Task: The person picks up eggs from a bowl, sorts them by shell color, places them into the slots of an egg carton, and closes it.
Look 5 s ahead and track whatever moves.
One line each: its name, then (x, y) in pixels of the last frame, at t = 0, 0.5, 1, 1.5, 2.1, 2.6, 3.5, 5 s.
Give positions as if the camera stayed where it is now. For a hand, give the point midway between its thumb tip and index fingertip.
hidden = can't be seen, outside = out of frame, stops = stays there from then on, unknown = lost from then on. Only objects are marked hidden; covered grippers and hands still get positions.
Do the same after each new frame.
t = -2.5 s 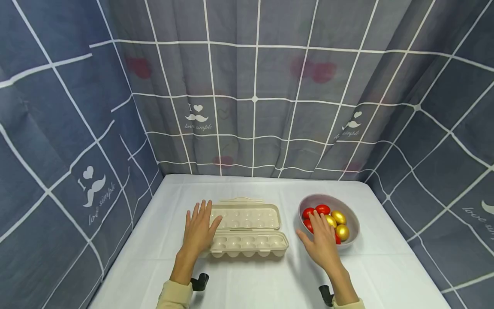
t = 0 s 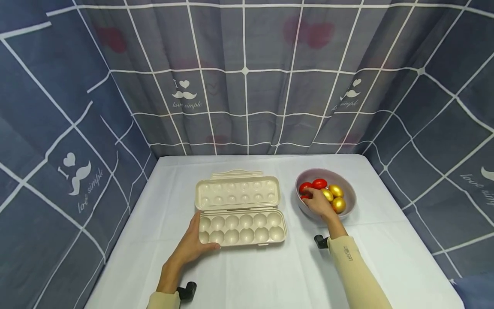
red egg: (306, 198) (306, 197) (308, 193) (293, 197) (246, 211) (233, 219) stops
right hand: (302, 195) (305, 191) (311, 189) (295, 195) (244, 209) (226, 220) (225, 221) (276, 202)

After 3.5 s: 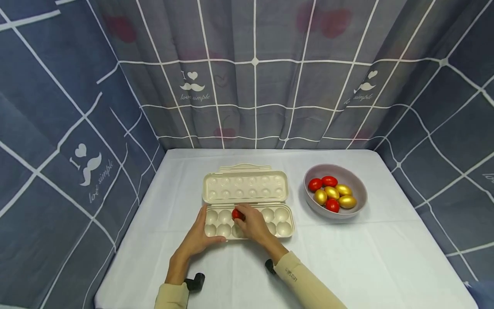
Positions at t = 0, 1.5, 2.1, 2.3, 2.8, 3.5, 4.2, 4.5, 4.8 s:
right hand: (232, 216) (284, 198) (313, 199) (319, 199) (333, 195) (330, 196) stops

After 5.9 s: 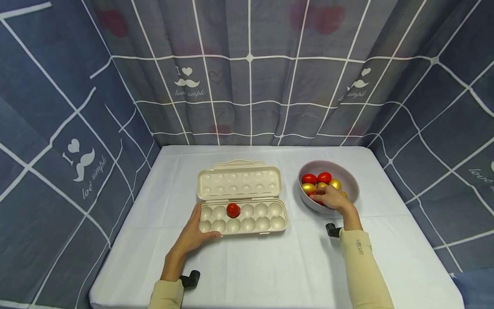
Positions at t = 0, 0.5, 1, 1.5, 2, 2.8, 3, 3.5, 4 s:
red egg: (317, 197) (316, 196) (314, 194) (316, 192) (319, 191) (319, 190) (320, 190) (322, 188) (307, 188)
right hand: (311, 197) (311, 195) (313, 194) (317, 192) (320, 190) (321, 189) (321, 188) (323, 186) (308, 188)

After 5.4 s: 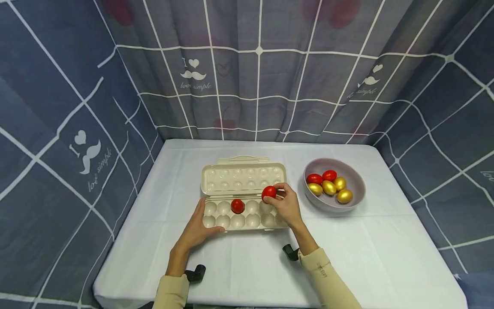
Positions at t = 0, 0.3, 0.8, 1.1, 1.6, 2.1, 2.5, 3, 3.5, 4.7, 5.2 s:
red egg: (269, 194) (262, 196) (253, 203) stops
right hand: (267, 195) (259, 197) (250, 206) (248, 205) (249, 206) (250, 207) (251, 205) (253, 203) (266, 195) (306, 183) (317, 182)

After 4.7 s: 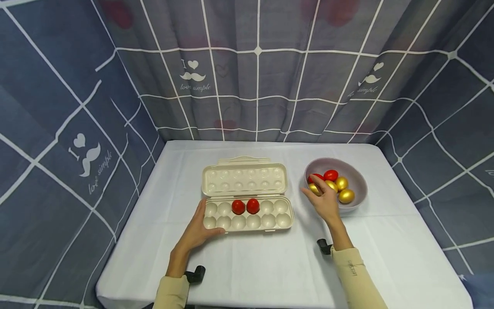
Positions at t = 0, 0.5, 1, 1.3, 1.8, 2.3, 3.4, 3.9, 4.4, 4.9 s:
right hand: (306, 183) (318, 182) (318, 179) (318, 176) (318, 175) (316, 177) (312, 183) (312, 184) (312, 184) (312, 179)

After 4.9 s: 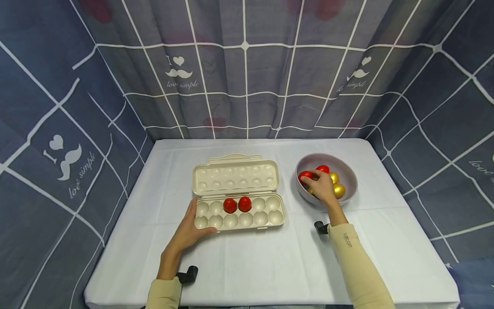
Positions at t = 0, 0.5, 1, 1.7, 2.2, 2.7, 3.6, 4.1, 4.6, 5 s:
red egg: (305, 176) (305, 173) (299, 173) (272, 184) (263, 195) (259, 203) stops
right hand: (304, 175) (306, 172) (299, 172) (270, 184) (260, 197) (256, 204) (255, 204) (255, 204) (258, 199) (266, 190)

